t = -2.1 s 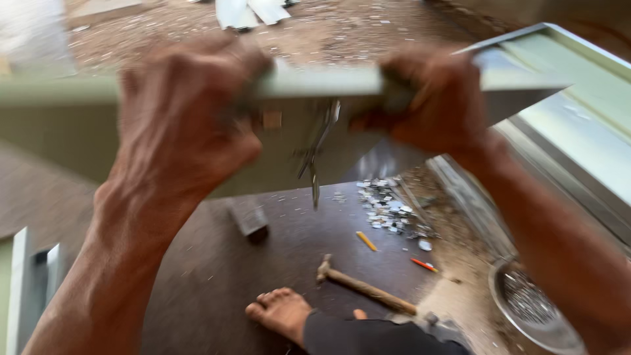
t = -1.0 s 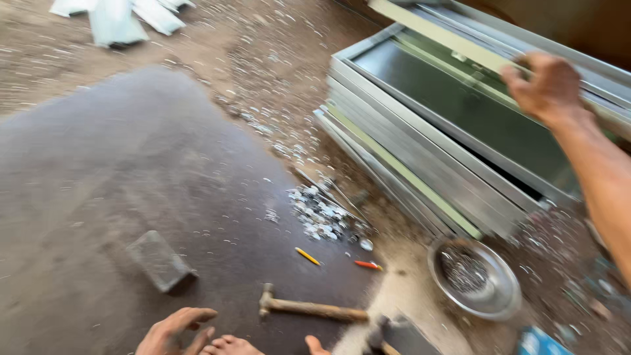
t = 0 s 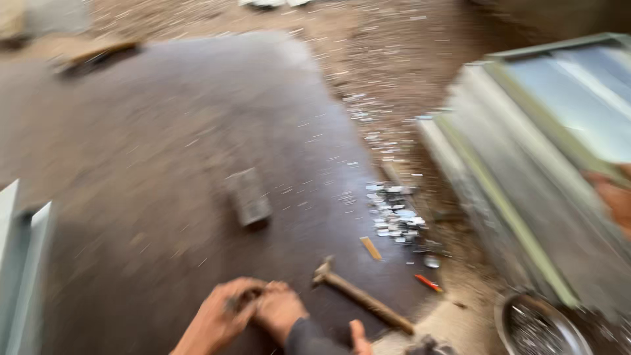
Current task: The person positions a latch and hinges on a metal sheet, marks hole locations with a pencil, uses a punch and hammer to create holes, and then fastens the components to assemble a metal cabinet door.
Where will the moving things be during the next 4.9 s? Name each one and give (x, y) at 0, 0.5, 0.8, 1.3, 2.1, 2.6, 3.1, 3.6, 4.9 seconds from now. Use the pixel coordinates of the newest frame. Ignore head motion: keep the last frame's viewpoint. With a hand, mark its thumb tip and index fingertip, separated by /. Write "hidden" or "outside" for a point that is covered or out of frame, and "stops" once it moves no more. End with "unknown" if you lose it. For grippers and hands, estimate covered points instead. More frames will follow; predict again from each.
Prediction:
green metal door panel with fitted latch: (580, 104) hidden hidden hidden hidden (578, 79) stops
plain silver sheet-metal door panel: (6, 227) outside outside outside (254, 209) (240, 214) (260, 202) stops
gray metal block: (248, 197) (248, 197) (270, 211) (257, 211) hidden hidden hidden hidden hidden
small metal latch staple: hidden hidden hidden hidden hidden hidden hidden (411, 282) (386, 269)
left hand: (259, 303)/(265, 285) (46, 319)/(10, 315) (39, 329)/outside outside (234, 273)/(232, 271) (228, 291)/(224, 292) (366, 279)/(365, 275) (416, 268)/(417, 268) (393, 255)/(395, 258)
right hand: (391, 228)/(398, 215) (296, 303)/(284, 288) (270, 219)/(298, 189) (286, 229)/(276, 190) (352, 230)/(350, 227) (372, 245)/(374, 250) (450, 256)/(449, 246) (450, 224)/(456, 217) (480, 212)/(476, 197)

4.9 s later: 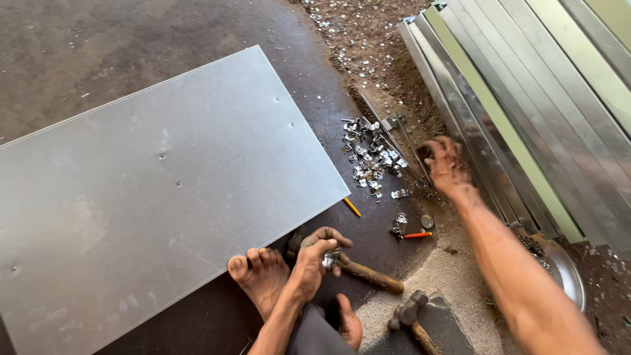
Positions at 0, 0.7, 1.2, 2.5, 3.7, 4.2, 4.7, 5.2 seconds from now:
sliding bolt latch: (417, 152) (417, 152) (417, 152) (383, 124) (253, 280) (216, 311) (201, 228) (196, 257)
small metal latch staple: (330, 259) (329, 255) (326, 268) (95, 273) (95, 273) (95, 273) (151, 277) (186, 278)
left hand: (338, 242)/(340, 244) (318, 230)/(335, 228) (335, 248)/(338, 239) (130, 265)/(115, 249) (160, 257)/(161, 243) (179, 270)/(189, 271) (191, 274)/(187, 258) (165, 337)/(156, 331)
right hand: (434, 160)/(430, 143) (399, 226)/(402, 220) (394, 223)/(400, 222) (398, 141)/(408, 138) (265, 268)/(262, 276) (239, 303)/(247, 317) (215, 254)/(204, 245) (209, 262)/(207, 249)

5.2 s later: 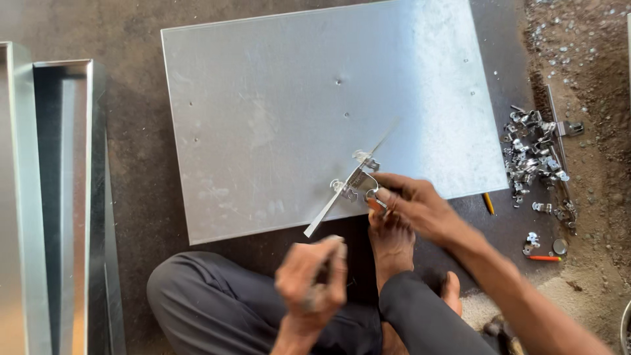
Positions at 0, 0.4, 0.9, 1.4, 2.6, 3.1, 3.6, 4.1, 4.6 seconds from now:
sliding bolt latch: (355, 177) (351, 179) (347, 183) (346, 183) (349, 183) (341, 186) stops
small metal latch staple: (373, 195) (378, 182) (373, 184) (370, 182) (359, 186) stops
yellow pencil: (488, 203) (488, 203) (488, 203) (488, 203) (547, 202) (371, 201) (363, 200) (345, 202) (371, 133)
left hand: (344, 239)/(342, 231) (343, 204)/(341, 188) (340, 204)/(339, 192) (348, 158)/(332, 144) (351, 184)/(342, 117) (348, 187)/(339, 120) stops
right hand: (381, 189)/(371, 175) (375, 199)/(361, 172) (375, 191)/(355, 173) (380, 195)/(355, 171) (533, 199)/(538, 194) (365, 207)/(364, 192) (357, 207)/(356, 192) (340, 211)/(337, 196) (368, 138)/(370, 135)

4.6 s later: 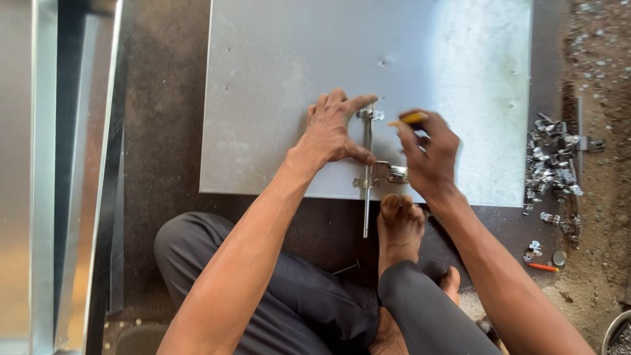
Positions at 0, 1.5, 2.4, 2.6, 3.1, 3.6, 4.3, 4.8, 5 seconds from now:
sliding bolt latch: (369, 168) (369, 168) (367, 165) (367, 165) (367, 165) (367, 165) (372, 165) (362, 170) (341, 222)
yellow pencil: (409, 119) (383, 112) (417, 165) (445, 178) (417, 180) (411, 182) (466, 194) (481, 228) (510, 235)
left hand: (369, 171)/(374, 99) (372, 167)/(373, 99) (311, 145)/(317, 142) (354, 170)/(354, 155) (393, 187)/(391, 167) (389, 186)/(389, 168) (386, 190)/(394, 152) (370, 160)/(383, 121) (339, 232)/(368, 206)
right hand: (405, 124)/(407, 121) (373, 121)/(371, 108) (407, 174)/(405, 170) (439, 183)/(439, 176) (408, 186)/(411, 174) (402, 188)/(404, 176) (455, 205)/(456, 198) (462, 215)/(470, 203) (406, 196)/(413, 186)

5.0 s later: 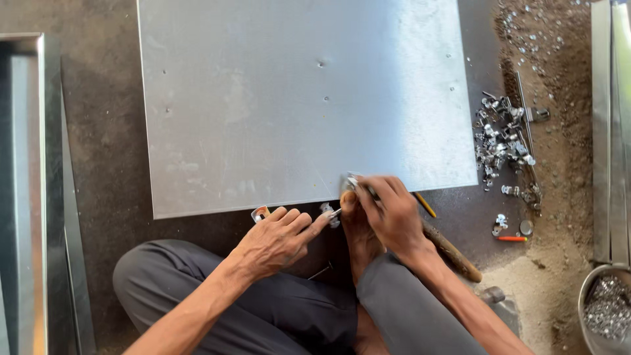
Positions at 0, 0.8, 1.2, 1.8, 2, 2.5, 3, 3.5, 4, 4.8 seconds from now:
plain silver sheet-metal door panel: (308, 94) (335, 120) (341, 113) stops
sliding bolt latch: (296, 225) (249, 261) stops
small metal latch staple: (351, 182) (327, 237) (327, 237) (327, 237) (327, 237) hidden hidden hidden hidden hidden
wooden-handled ball-peen hammer: (442, 247) (442, 247) (442, 247) (442, 247) (442, 247) (454, 265) (453, 248) (466, 250) (486, 250) (477, 242)
round-headed steel punch: (320, 271) (320, 271) (320, 271) (320, 271) (314, 256) (293, 211) (339, 189) (341, 180) (357, 180) (380, 171)
left hand: (303, 237)/(327, 208) (281, 207)/(286, 214) (283, 183)/(292, 191) (294, 205)/(300, 207) (292, 211)/(298, 212) (309, 229)/(310, 214) (334, 193)/(341, 179) (335, 192)/(339, 180) (359, 190)/(362, 178) (378, 178)/(387, 165)
right hand: (361, 194)/(366, 183) (476, 192)/(467, 195) (497, 168)/(498, 175) (488, 187)/(484, 194) (487, 192)/(482, 197) (471, 291)/(478, 283) (475, 296)/(468, 275) (477, 282)/(469, 268) (500, 310)/(494, 294) (489, 295)/(485, 281)

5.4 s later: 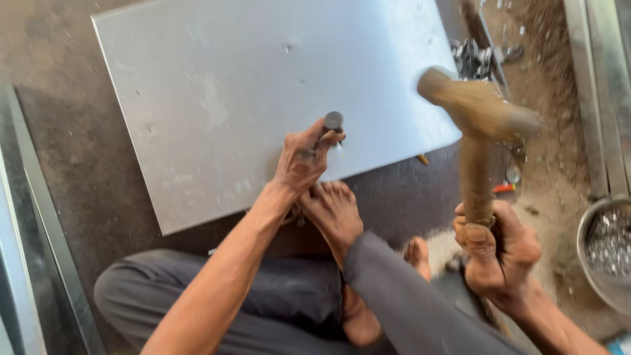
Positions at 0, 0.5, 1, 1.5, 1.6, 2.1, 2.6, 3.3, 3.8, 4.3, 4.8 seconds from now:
plain silver sheet-metal door panel: (278, 86) (278, 86) (278, 86) (276, 68) (273, 71) (241, 71) (241, 71) (241, 71) (241, 71) (241, 71) (287, 134)
wooden-handled ball-peen hammer: (476, 173) (431, 185) (490, 204) (486, 66) (486, 65) (350, 138) (463, 65) (396, 69) (381, 107) (439, 242) (413, 226)
round-headed steel punch: (331, 127) (337, 137) (334, 132) (118, 160) (117, 163) (195, 87) (279, 85) (290, 80) (287, 82) (262, 220) (314, 277)
left hand: (333, 135)/(337, 123) (337, 142)/(340, 131) (336, 139)/(339, 130) (119, 154)/(117, 150) (122, 162)/(112, 155) (225, 87)/(225, 82) (284, 94)/(284, 82) (293, 93)/(293, 80) (299, 89)/(296, 82) (273, 218)/(274, 216) (256, 236)/(261, 219)
right hand: (459, 213)/(452, 207) (453, 229)/(448, 218) (460, 238)/(453, 232) (444, 117)/(473, 111) (447, 126)/(475, 119) (370, 176)/(375, 155) (431, 138)/(422, 121) (405, 136)/(395, 122) (384, 158)/(381, 140) (462, 271)/(469, 245) (403, 179)/(400, 167)

